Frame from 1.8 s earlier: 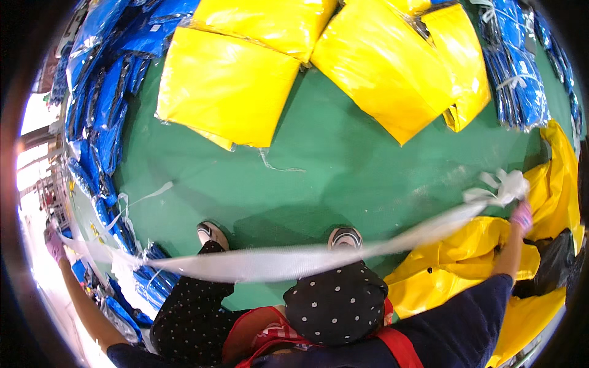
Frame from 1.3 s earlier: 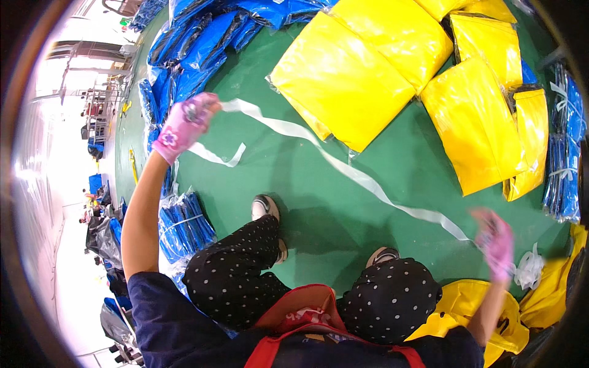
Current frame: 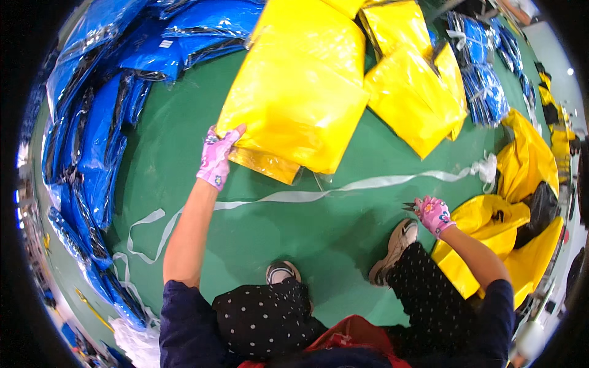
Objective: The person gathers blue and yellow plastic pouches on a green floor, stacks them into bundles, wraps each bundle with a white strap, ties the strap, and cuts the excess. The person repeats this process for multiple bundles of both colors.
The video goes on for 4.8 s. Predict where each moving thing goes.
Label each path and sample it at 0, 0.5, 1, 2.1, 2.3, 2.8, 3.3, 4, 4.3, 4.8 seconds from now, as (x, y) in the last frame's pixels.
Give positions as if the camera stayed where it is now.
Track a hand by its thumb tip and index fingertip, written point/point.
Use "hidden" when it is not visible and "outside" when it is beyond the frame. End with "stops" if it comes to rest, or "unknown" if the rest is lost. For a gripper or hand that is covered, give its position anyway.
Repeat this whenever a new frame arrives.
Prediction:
orange thread snips: (411, 206) (418, 199) (424, 192) stops
yellow plastic pouch: (294, 106) (358, 182) (330, 174) (351, 173) (347, 169) (349, 210) hidden hidden hidden hidden
yellow plastic pouch: (267, 166) (267, 166) (273, 113) (275, 212) (272, 190) (250, 190) (304, 183) (303, 167) (301, 165) (317, 157)
left hand: (237, 128)/(227, 119) (297, 133)/(286, 117) (262, 125)/(239, 126) (214, 194)/(207, 172) (218, 186)/(222, 169) (178, 169)/(206, 149) (266, 199)/(254, 213) (300, 196)/(299, 169) (284, 187)/(294, 175) (310, 86)/(303, 90)
right hand: (418, 212)/(419, 202) (412, 184)/(394, 166) (369, 171)/(364, 165) (331, 184)/(313, 175) (325, 182)/(319, 168) (317, 157)/(313, 115) (346, 186)/(349, 174) (320, 211)/(325, 181) (325, 209)/(320, 184) (423, 90)/(435, 68)

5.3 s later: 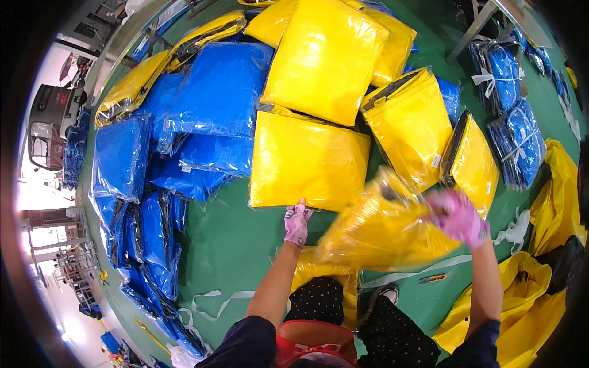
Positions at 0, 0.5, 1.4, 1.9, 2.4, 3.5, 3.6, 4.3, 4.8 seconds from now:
yellow plastic pouch: (387, 225) (284, 163) (323, 304) (320, 274) (393, 276) (393, 276) (393, 276) hidden hidden
yellow plastic pouch: (308, 163) (341, 197) (336, 254) (322, 248) (343, 248) hidden hidden hidden hidden
yellow plastic pouch: (472, 166) (472, 166) (472, 166) (472, 166) (489, 174) (418, 191) (413, 197) (295, 319) (307, 305)
yellow plastic pouch: (410, 127) (410, 127) (410, 127) (410, 127) (410, 127) hidden hidden (304, 286) (322, 278)
left hand: (304, 200)/(303, 195) (280, 206)/(297, 193) (276, 305)/(283, 297) (267, 289)/(268, 290) (372, 178)/(364, 166) (382, 134)/(400, 142) (366, 149)/(377, 150) (264, 329)/(264, 321) (270, 306)/(260, 283)
right hand: (419, 217)/(422, 198) (303, 132)/(318, 115) (339, 314)/(358, 282) (336, 301)/(359, 275) (485, 202)/(480, 199) (467, 175)/(456, 168) (460, 189)/(450, 177) (342, 335)/(344, 319) (359, 325)/(368, 287)

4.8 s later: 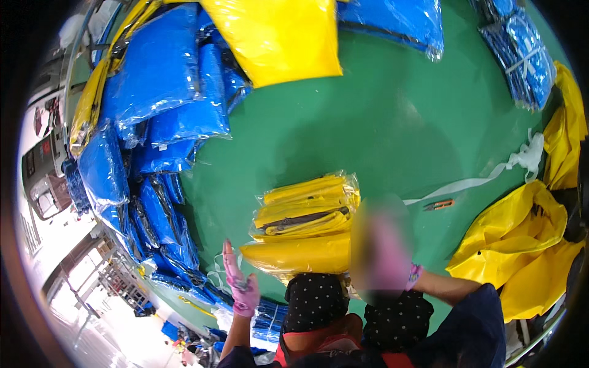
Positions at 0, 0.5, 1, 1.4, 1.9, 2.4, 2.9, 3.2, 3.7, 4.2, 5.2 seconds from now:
yellow plastic pouch: (299, 253) (314, 221) (320, 211) (317, 216) (317, 216) (317, 216) (317, 216) hidden hidden hidden hidden
yellow plastic pouch: (281, 39) (281, 39) (281, 39) (291, 14) (306, 105) (436, 124) (419, 151) (294, 271) (304, 255) (308, 233) (296, 222)
yellow plastic pouch: outside outside outside outside (429, 114) (396, 147) (350, 189) (315, 219) (309, 223) hidden hidden
left hand: (262, 262)/(249, 241) (300, 215)/(295, 196) (305, 202)/(298, 187) (272, 30)/(241, 26) (253, 129)/(253, 114) (412, 83)/(402, 80) (362, 95)/(354, 91) (247, 281)/(252, 274) (272, 262)/(281, 259) (302, 222)/(290, 206) (187, 153)/(175, 149)
right hand: (350, 273)/(354, 229) (323, 227)/(328, 194) (327, 212)/(332, 184) outside (423, 180)/(427, 180) (461, 147)/(462, 146) (485, 159)/(466, 135) (339, 306)/(362, 259) (345, 269)/(349, 248) (328, 236)/(352, 201) (304, 5)/(300, 8)

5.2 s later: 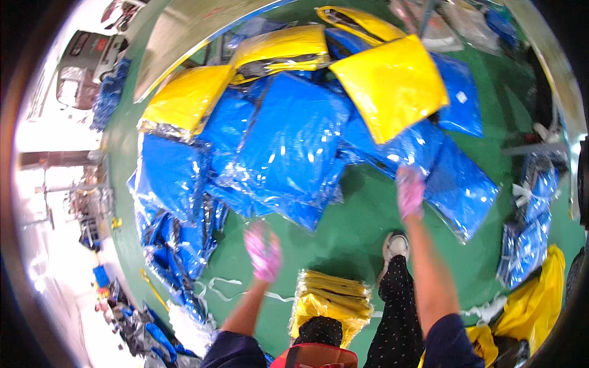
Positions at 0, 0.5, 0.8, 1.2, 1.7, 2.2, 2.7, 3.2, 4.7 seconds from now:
yellow plastic pouch: (391, 87) (397, 116) (420, 171) (431, 175) (450, 139) (434, 200) (402, 272) (361, 333) hidden
yellow plastic pouch: (186, 101) (207, 121) (379, 200) (420, 255) (424, 185) (431, 210) (340, 299) (301, 348) (332, 333)
left hand: (273, 236)/(264, 226) (209, 164)/(205, 153) (330, 223)/(334, 213) (365, 210)/(371, 199) (402, 178)/(395, 150) (404, 165)/(407, 178) (282, 273)/(304, 264) (237, 350)/(250, 329) (346, 328)/(342, 299)
right hand: (406, 174)/(401, 169) (427, 139)/(427, 131) (455, 208)/(451, 200) (460, 253)/(440, 240) (438, 225)/(448, 213) (469, 193)/(455, 193) (383, 302)/(371, 286) outside/(354, 357) (331, 336)/(365, 332)

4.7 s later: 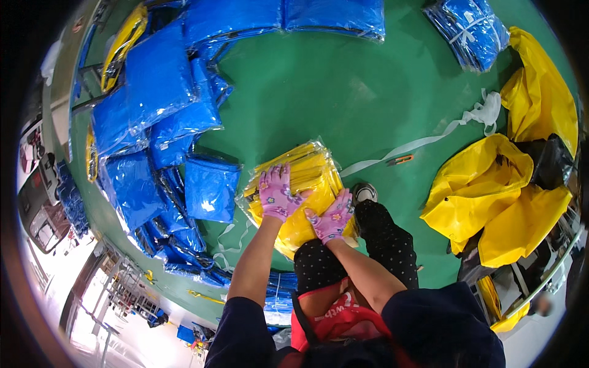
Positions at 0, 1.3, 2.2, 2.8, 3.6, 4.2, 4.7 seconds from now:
white plastic strap: (368, 164) (368, 164) (386, 148) (309, 218) (352, 219) (347, 235) (334, 211)
yellow plastic pouch: (299, 204) (287, 180) (291, 193) stops
left hand: (311, 191)/(286, 162) (311, 186)/(297, 159) (256, 207)/(258, 207) (314, 252)/(316, 243) (334, 234)/(335, 231) (348, 240)/(352, 235) (326, 240)/(328, 236)
right hand: (304, 209)/(344, 188) (312, 163)/(338, 152) (361, 149)/(365, 158) (336, 193)/(329, 182) (379, 222)/(371, 208) (354, 217)/(362, 201) (353, 197)/(341, 171)

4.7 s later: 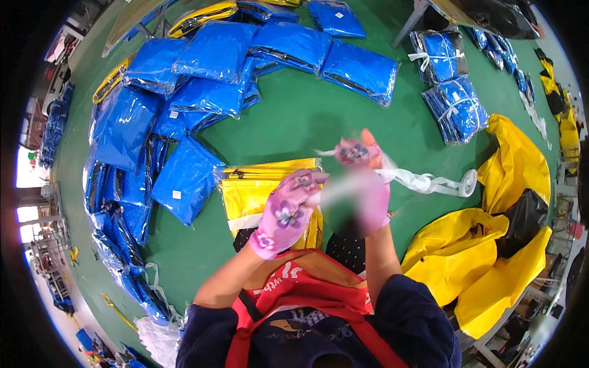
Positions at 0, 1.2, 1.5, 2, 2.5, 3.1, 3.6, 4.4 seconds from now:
white plastic strap: (327, 195) (282, 243) (262, 241) (279, 236) (313, 242) (293, 240) (270, 218) (275, 241)
yellow plastic pouch: (267, 198) (267, 198) (267, 198) (275, 209) (296, 215) (298, 217) (274, 208) (267, 224)
left hand: (315, 212)/(323, 199) (245, 272)/(240, 269) (248, 277)/(246, 276) (263, 288)/(267, 286) (309, 276)/(306, 275) (309, 271)/(303, 270) (267, 258)/(257, 252) (263, 297)/(265, 286)
right hand: (360, 158)/(352, 137) (336, 218)/(333, 216) (264, 160)/(265, 169) (266, 152)/(276, 159) (260, 155)/(278, 161) (270, 171)/(275, 180) (263, 140)/(258, 145) (329, 217)/(332, 215)

